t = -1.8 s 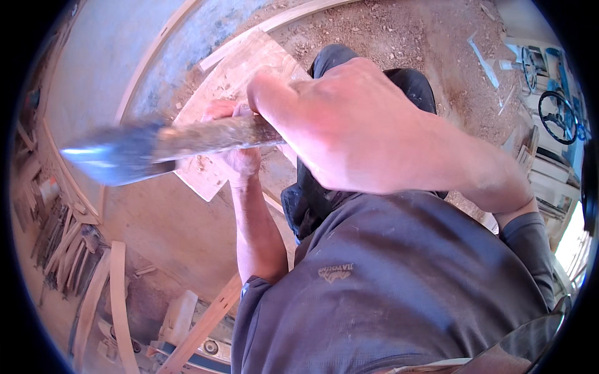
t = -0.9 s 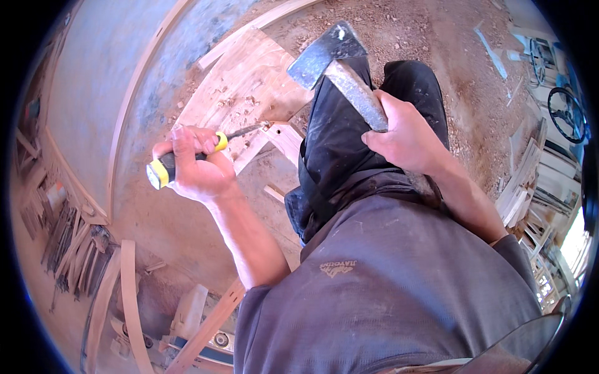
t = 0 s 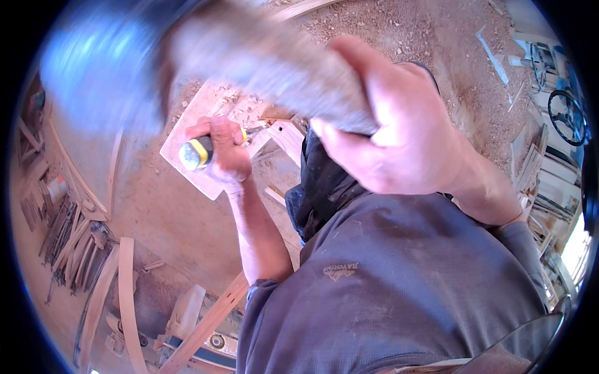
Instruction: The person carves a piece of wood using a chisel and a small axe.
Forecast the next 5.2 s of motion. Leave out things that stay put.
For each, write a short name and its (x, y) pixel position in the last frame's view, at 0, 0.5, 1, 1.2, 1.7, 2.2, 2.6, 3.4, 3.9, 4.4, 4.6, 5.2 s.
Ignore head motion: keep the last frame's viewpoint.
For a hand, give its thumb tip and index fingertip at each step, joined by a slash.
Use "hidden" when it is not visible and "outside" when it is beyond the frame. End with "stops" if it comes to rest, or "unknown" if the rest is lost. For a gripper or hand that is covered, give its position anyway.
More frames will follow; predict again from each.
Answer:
small axe with wooden handle: (267, 65) (255, 101) (290, 101) (279, 90) (236, 158) (247, 160) (346, 99) (358, 79) (349, 78) (240, 42) (237, 25) (342, 107)
chisel with black and yellow handle: (219, 144) (214, 162) (216, 153) (220, 149) (223, 142) (227, 137) (237, 134) (214, 110) (227, 84) (237, 90) (232, 84) (188, 103)
left hand: (219, 117)/(212, 125) (206, 138)/(207, 148) (214, 126)/(213, 138) (227, 121)/(220, 132) (241, 116)/(228, 121) (244, 115)/(233, 125) (239, 101)/(239, 109) (189, 96)/(187, 113) (227, 68)/(229, 74) (242, 66)/(236, 68) (249, 68)/(241, 72) (192, 98)/(164, 77)
right hand: (325, 128)/(314, 86) (324, 131)/(302, 98) (334, 136)/(323, 103) (330, 135)/(322, 101) (313, 161)/(304, 142) (317, 157)/(307, 140) (354, 135)/(354, 112) (359, 109)/(364, 100) (355, 105)/(356, 101) (310, 60)/(296, 41) (311, 62)/(296, 40) (353, 134)/(352, 123)

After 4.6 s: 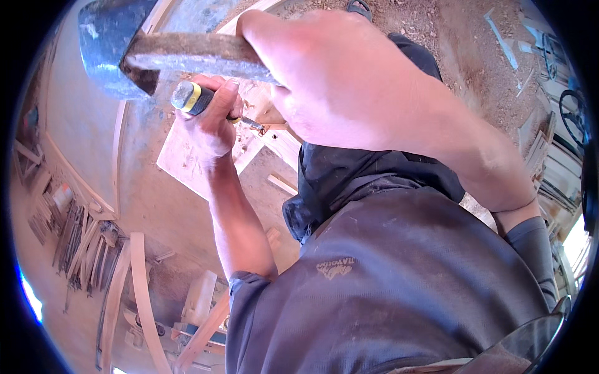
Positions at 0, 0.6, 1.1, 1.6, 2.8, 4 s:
small axe with wooden handle: (198, 54) (339, 113) (336, 108) (342, 106) (290, 169) (367, 109)
chisel with black and yellow handle: (213, 107) (168, 143) (196, 166) (197, 176) (235, 158) (237, 208)
left hand: (230, 86)/(221, 91) (170, 138)/(137, 119) (179, 157)/(178, 163) (201, 152)/(193, 161) (256, 140)/(244, 133) (241, 172)/(233, 181)
right hand: (295, 86)/(273, 60) (351, 144)/(351, 130) (351, 141)/(349, 126) (354, 143)/(353, 120) (333, 188)/(323, 163) (375, 147)/(373, 120)

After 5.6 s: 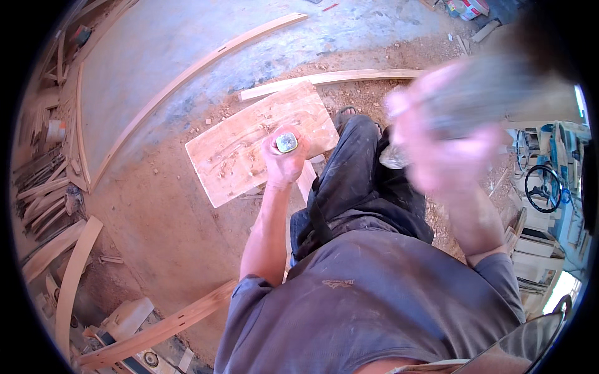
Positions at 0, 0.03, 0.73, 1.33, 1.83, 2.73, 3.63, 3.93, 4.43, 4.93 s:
small axe with wooden handle: (473, 98) (395, 84) (380, 167) (362, 156) (327, 153) (373, 171) (364, 165) (370, 155) (346, 125) (364, 116)
chisel with black and yellow handle: (286, 143) (286, 143) (266, 144) (273, 146) (271, 136) (266, 113) (277, 145) (272, 152) (277, 143) (260, 153)
left hand: (305, 138)/(300, 140) (305, 138)/(300, 139) (270, 130)/(264, 138) (289, 139)/(280, 135) (302, 151)/(300, 149) (293, 109)/(288, 88) (282, 131)/(272, 132) (278, 135)/(267, 139) (291, 128)/(283, 125) (265, 135)/(248, 141)
right hand: (377, 123)/(381, 106) (368, 132)/(368, 116) (380, 194)/(378, 178) (369, 176)/(369, 167) (365, 162)/(360, 148) (377, 195)/(374, 188) (370, 186)/(369, 177) (375, 177)/(375, 164) (355, 154)/(359, 135) (364, 155)/(368, 123)

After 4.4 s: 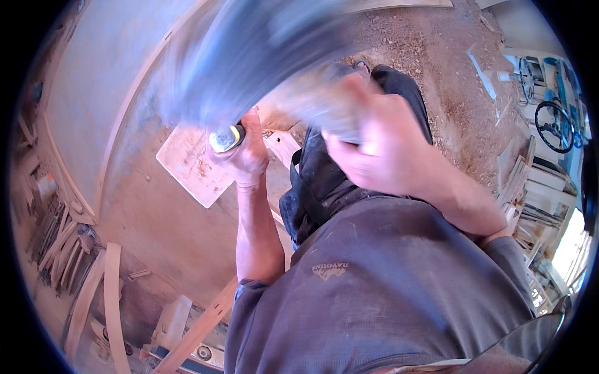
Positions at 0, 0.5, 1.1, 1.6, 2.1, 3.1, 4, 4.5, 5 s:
small axe with wooden handle: (309, 98) (333, 78) (355, 120) (350, 116) (279, 141) (384, 117) (280, 128) (359, 117) (356, 117)
chisel with black and yellow handle: (234, 137) (208, 173) (211, 158) (221, 145) (244, 156) (211, 118) (234, 153) (239, 129) (220, 147)
left hand: (246, 112)/(235, 112) (205, 148)/(188, 166) (194, 141)/(188, 142) (229, 125)/(226, 130) (261, 130)/(249, 120) (188, 99)/(190, 117) (250, 129)/(239, 123) (259, 100)/(256, 109) (221, 126)/(217, 134)
right hand: (331, 135)/(330, 108) (344, 131)/(340, 85) (364, 155)/(362, 140) (360, 145)/(359, 126) (328, 151)/(322, 132) (384, 151)/(382, 132) (335, 134)/(324, 110) (370, 148)/(367, 126) (367, 145)/(364, 125)

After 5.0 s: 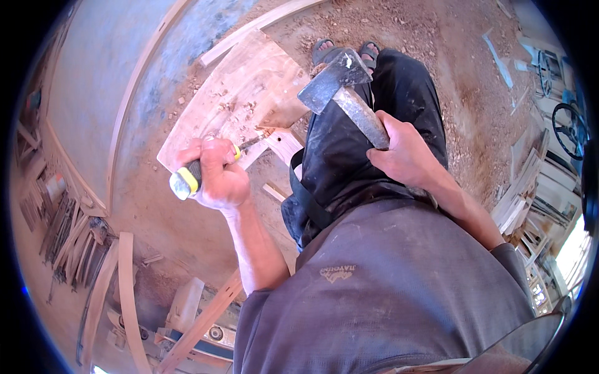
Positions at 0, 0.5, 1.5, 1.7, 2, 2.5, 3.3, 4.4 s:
small axe with wooden handle: (362, 117) (361, 109) (318, 126) (291, 151) (348, 126) (383, 89) (382, 52) (373, 107)
chisel with black and yellow handle: (212, 165) (233, 155) (255, 138) (249, 144) (246, 128) (366, 167) (287, 160) (179, 192)
wooden beam with mortise hole: (285, 147) (285, 147) (285, 147) (285, 147) (285, 147) (285, 147) (293, 145) (272, 163)
left hand: (209, 142)/(206, 152) (244, 123)/(244, 133) (271, 120)/(266, 130) (267, 128)/(261, 123) (256, 108)/(257, 116) (404, 187)/(415, 185) (306, 150)/(282, 160) (173, 178)/(155, 159)
right hand: (374, 150)/(371, 125) (370, 145)/(372, 119) (353, 158)/(347, 123) (340, 168)/(331, 143) (366, 163)/(362, 121) (393, 148)/(392, 127) (387, 80)/(381, 70) (367, 153)/(374, 134)

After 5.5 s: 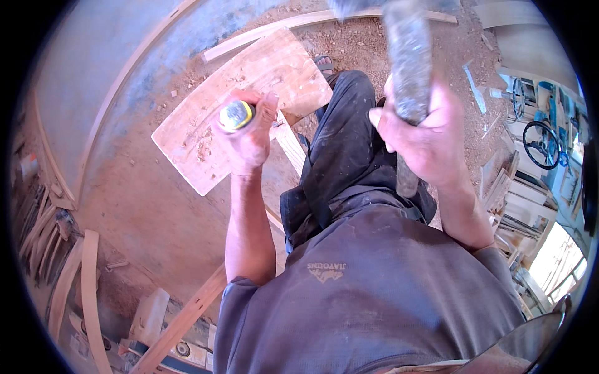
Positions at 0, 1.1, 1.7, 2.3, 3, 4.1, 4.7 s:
small axe with wooden handle: (409, 64) (374, 125) (370, 127) (342, 126) (379, 129) (395, 132) (424, 119)
chisel with black and yellow handle: (241, 115) (190, 138) (225, 124) (227, 127) (230, 130) (233, 136) (317, 112)
left hand: (275, 96)/(265, 104) (171, 120)/(170, 127) (215, 97)/(221, 113) (306, 106)/(284, 90) (258, 108)/(252, 118) (246, 109)/(243, 115) (343, 94)/(337, 96)
right hand: (375, 108)/(385, 75) (375, 160)/(374, 133) (375, 161)/(372, 139) (373, 139)/(370, 120) (375, 159)/(381, 139) (372, 150)/(374, 132) (403, 130)/(410, 109)

